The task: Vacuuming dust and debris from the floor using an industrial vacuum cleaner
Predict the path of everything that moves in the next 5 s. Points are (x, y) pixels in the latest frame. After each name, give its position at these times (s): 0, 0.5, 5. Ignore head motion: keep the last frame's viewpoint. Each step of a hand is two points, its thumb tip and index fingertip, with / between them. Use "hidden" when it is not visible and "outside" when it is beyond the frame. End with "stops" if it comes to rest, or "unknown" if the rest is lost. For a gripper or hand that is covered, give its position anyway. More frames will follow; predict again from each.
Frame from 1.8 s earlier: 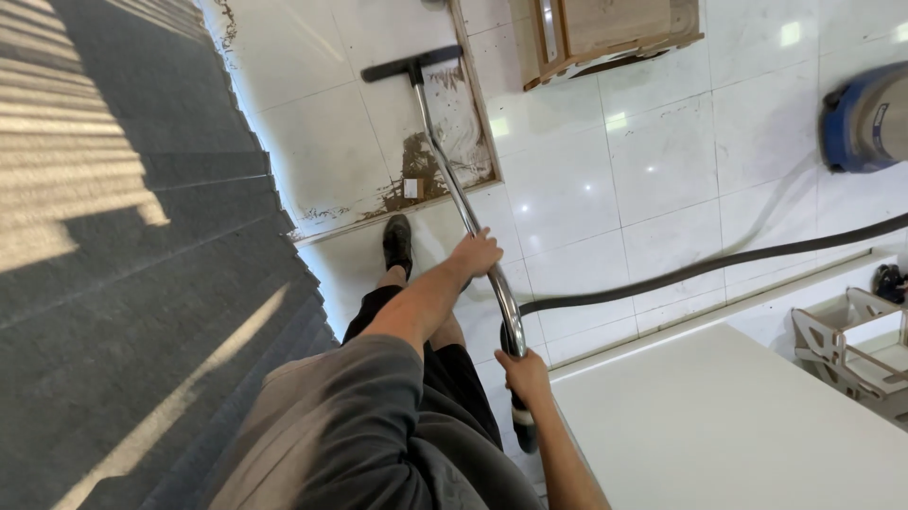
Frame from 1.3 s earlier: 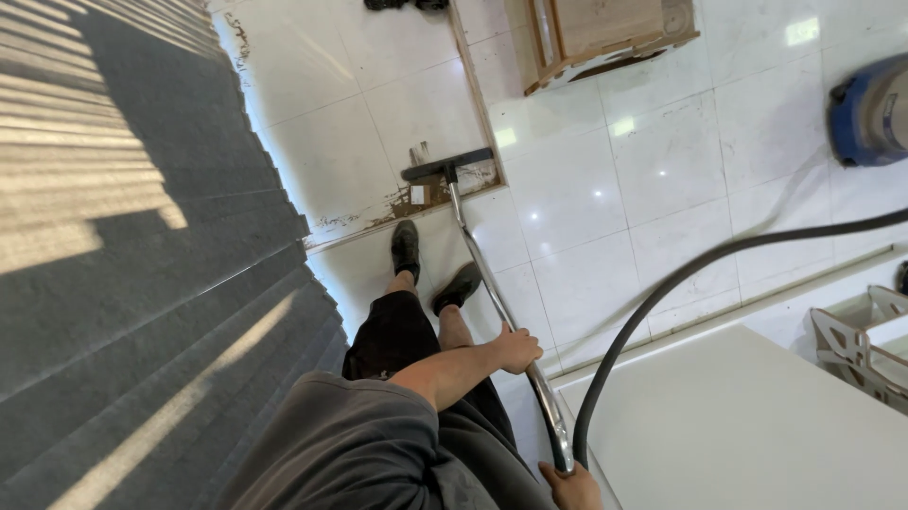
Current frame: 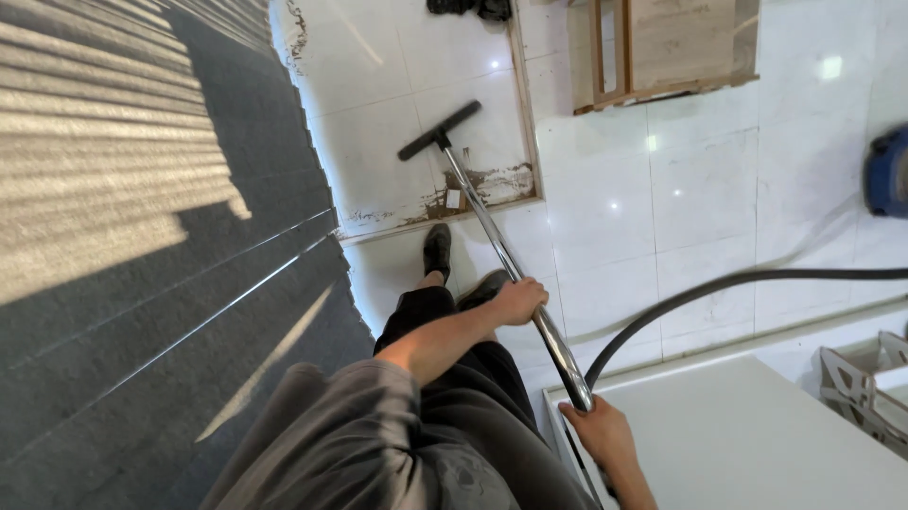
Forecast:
chrome vacuum wand with black hose: (504, 258) (429, 214) hidden
black vacuum floor nozzle: (440, 130) (337, 130) (353, 56)
left hand: (539, 307)/(542, 307) (466, 236)/(468, 232) (348, 95)/(342, 111)
right hand: (561, 403)/(582, 412) (503, 314)/(522, 311) unknown

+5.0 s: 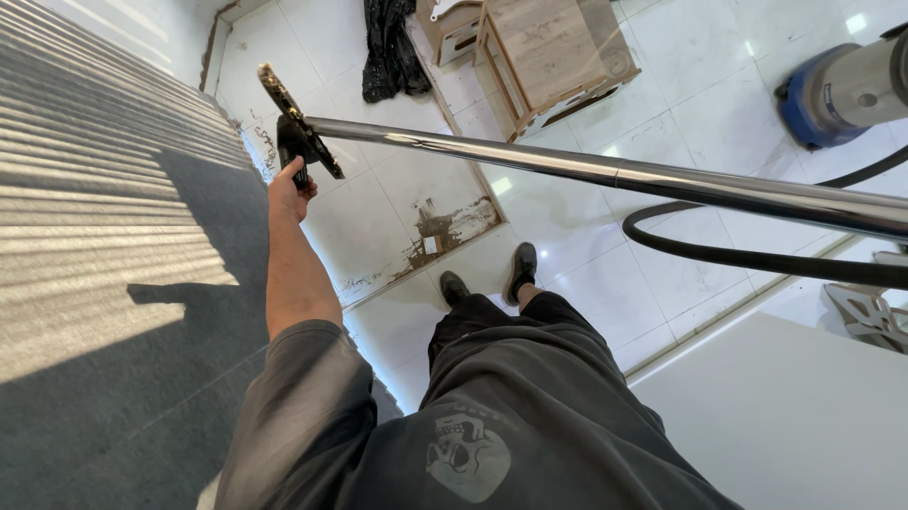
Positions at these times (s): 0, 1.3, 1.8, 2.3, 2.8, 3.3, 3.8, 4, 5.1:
chrome vacuum wand with black hose: hidden (607, 193) (584, 165) (579, 180) (594, 183) (590, 191) (567, 198) (569, 188) (569, 207)
black vacuum floor nozzle: (298, 127) (287, 144) (301, 179) (345, 213) (395, 252) (389, 277) (393, 280) (388, 284) (388, 287)
left hand: (301, 156)/(300, 171) (287, 173)/(288, 186) (301, 208)/(280, 223) (350, 251)/(349, 261) (400, 275)/(411, 285) (391, 297)/(395, 316) (392, 307)/(398, 324) stops

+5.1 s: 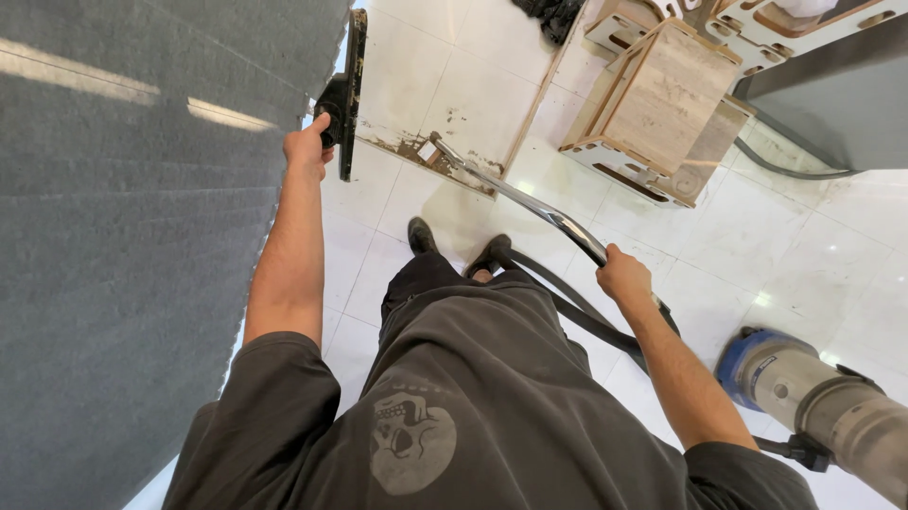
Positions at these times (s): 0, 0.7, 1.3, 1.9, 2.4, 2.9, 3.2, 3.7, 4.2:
chrome vacuum wand with black hose: (532, 204) (527, 196) (548, 219) (557, 217) (555, 209) (549, 213) (544, 206) (552, 194) (555, 212)
black vacuum floor nozzle: (346, 96) (350, 97) (350, 99) (353, 100) (351, 100) (360, 97) (357, 100) (353, 104) (369, 101)
left hand: (327, 115)/(322, 134) (331, 115)/(326, 134) (331, 115)/(327, 134) (335, 118)/(329, 136) (332, 119)/(328, 139) (340, 115)/(335, 135) (338, 118)/(333, 138) (335, 124)/(331, 142) (349, 119)/(344, 139)
right hand: (605, 270)/(609, 263) (594, 256)/(602, 249) (625, 279)/(632, 270) (631, 261)/(634, 252) (632, 261)/(636, 251) (627, 260)/(628, 254) (613, 251)/(617, 243) (629, 248)/(636, 237) (637, 265)/(641, 258)

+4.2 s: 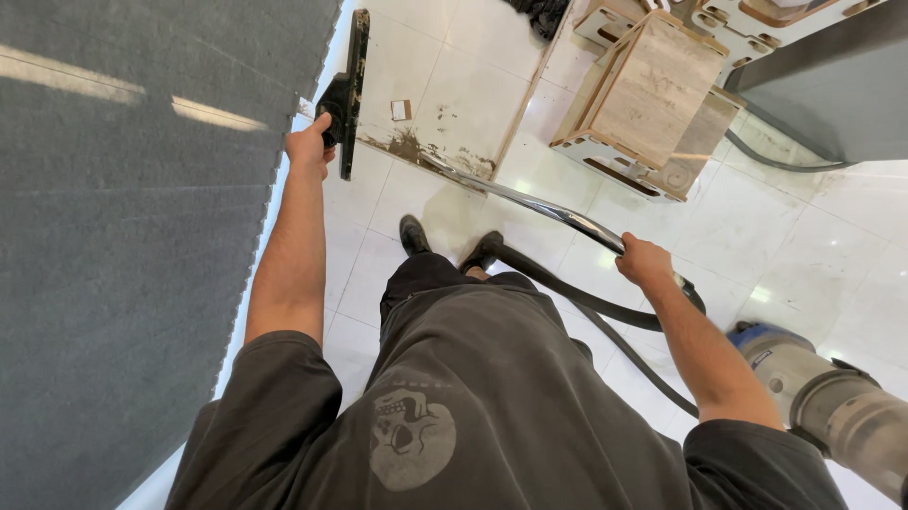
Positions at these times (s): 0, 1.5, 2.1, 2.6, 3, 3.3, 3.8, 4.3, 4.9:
chrome vacuum wand with black hose: (539, 205) (572, 203) (565, 199) (530, 177) (504, 169) (510, 164) (529, 165) (473, 150) (430, 133)
black vacuum floor nozzle: (348, 96) (369, 92) (367, 83) (355, 73) (368, 71) (373, 67) (369, 70) (349, 71) (317, 71)
left hand: (328, 115)/(324, 135) (351, 112)/(346, 131) (347, 105)/(343, 126) (334, 95)/(334, 117) (355, 99)/(354, 120) (358, 94)/(356, 118) (352, 94)/(350, 118) (334, 95)/(335, 120) (304, 98)/(304, 124)
right hand: (621, 257)/(625, 251) (654, 242)/(657, 234) (643, 236)/(648, 228) (609, 211)/(614, 200) (582, 208)/(584, 199) (593, 201)/(595, 188) (617, 200)/(619, 185) (537, 182)/(540, 170) (486, 164)/(489, 149)

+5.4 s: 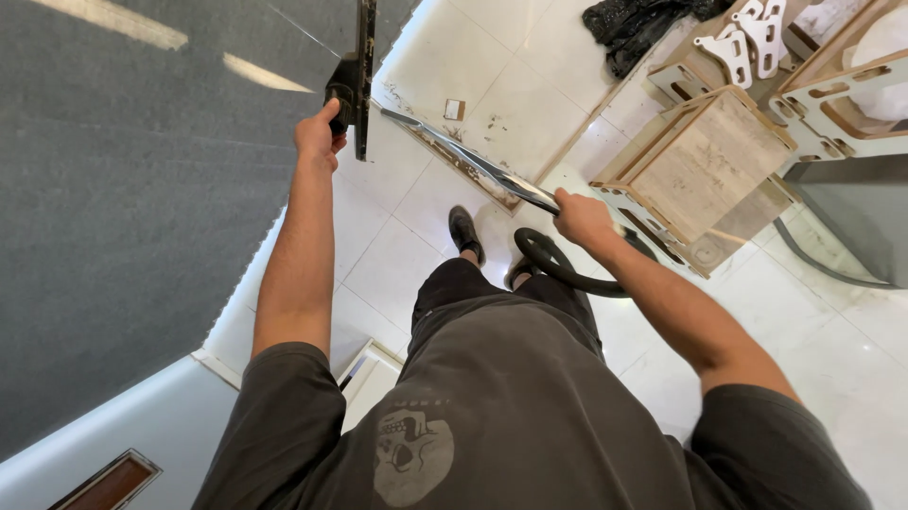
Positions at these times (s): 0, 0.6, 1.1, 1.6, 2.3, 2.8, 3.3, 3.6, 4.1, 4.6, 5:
chrome vacuum wand with black hose: (485, 169) (586, 237) (598, 246) (512, 234) (542, 230) (591, 242) (587, 253) (588, 238) (566, 224) (571, 216) (556, 215)
black vacuum floor nozzle: (356, 79) (394, 109) (388, 121) (369, 134) (382, 120) (402, 118) (413, 115) (417, 107) (400, 100) (410, 87) (406, 86)
left hand: (337, 100)/(334, 120) (375, 123)/(376, 135) (370, 133)/(372, 145) (353, 147)/(359, 158) (364, 136)/(366, 153) (383, 138)/(380, 158) (393, 136)/(388, 155) (396, 130)/(392, 150) (381, 118)/(376, 137) (388, 111)/(380, 131) (384, 110)/(376, 130)
right hand: (558, 219)/(562, 205) (682, 301)/(693, 295) (714, 283)/(713, 277) (570, 220)/(572, 227) (627, 263)/(622, 262) (642, 296)/(657, 286) (646, 323)/(660, 319) (652, 305)/(663, 299) (624, 287)/(635, 281) (623, 278)/(636, 273) (604, 271)/(616, 263)

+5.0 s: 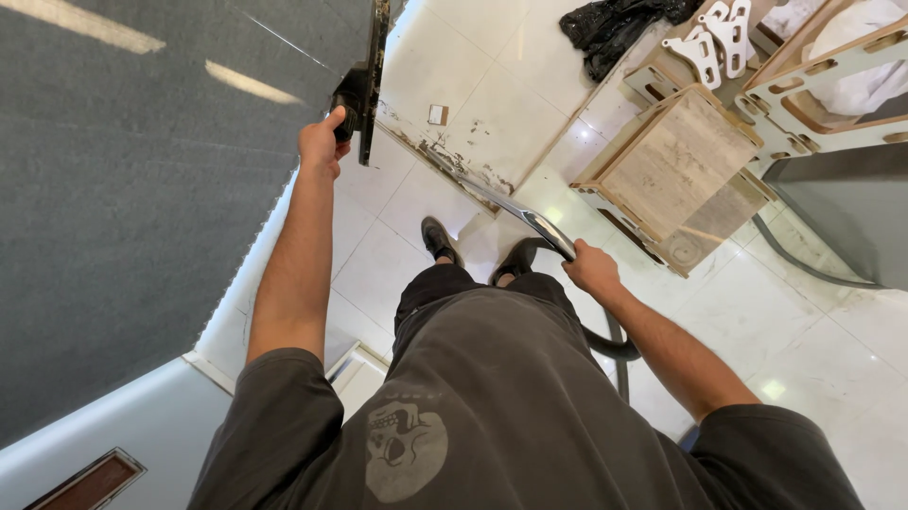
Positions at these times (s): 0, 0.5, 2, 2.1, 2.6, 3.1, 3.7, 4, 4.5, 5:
chrome vacuum wand with black hose: (518, 211) (472, 179) (431, 184) (451, 193) (438, 147) (379, 118) (373, 113) (413, 96) (491, 83) (527, 97)
black vacuum floor nozzle: (365, 85) (352, 89) (302, 27) (319, 29) (325, 2) outside outside (325, 4) (349, 67) (366, 101)
left hand: (343, 108)/(337, 128) (331, 108)/(324, 128) (269, 39)/(262, 57) (288, 39)/(280, 55) (297, 6)/(287, 20) outside/(265, 0) outside/(271, 14) (301, 17)/(297, 33) (336, 87)/(340, 102) (357, 124)/(361, 139)
right hand: (564, 266)/(576, 258) (513, 231)/(525, 223) (482, 241)/(488, 230) (506, 248)/(511, 234) (497, 173)/(489, 177) (411, 138)/(411, 149) (407, 100)/(411, 108) (451, 72)/(461, 72) (552, 14)/(548, 16) (601, 19)/(589, 38)

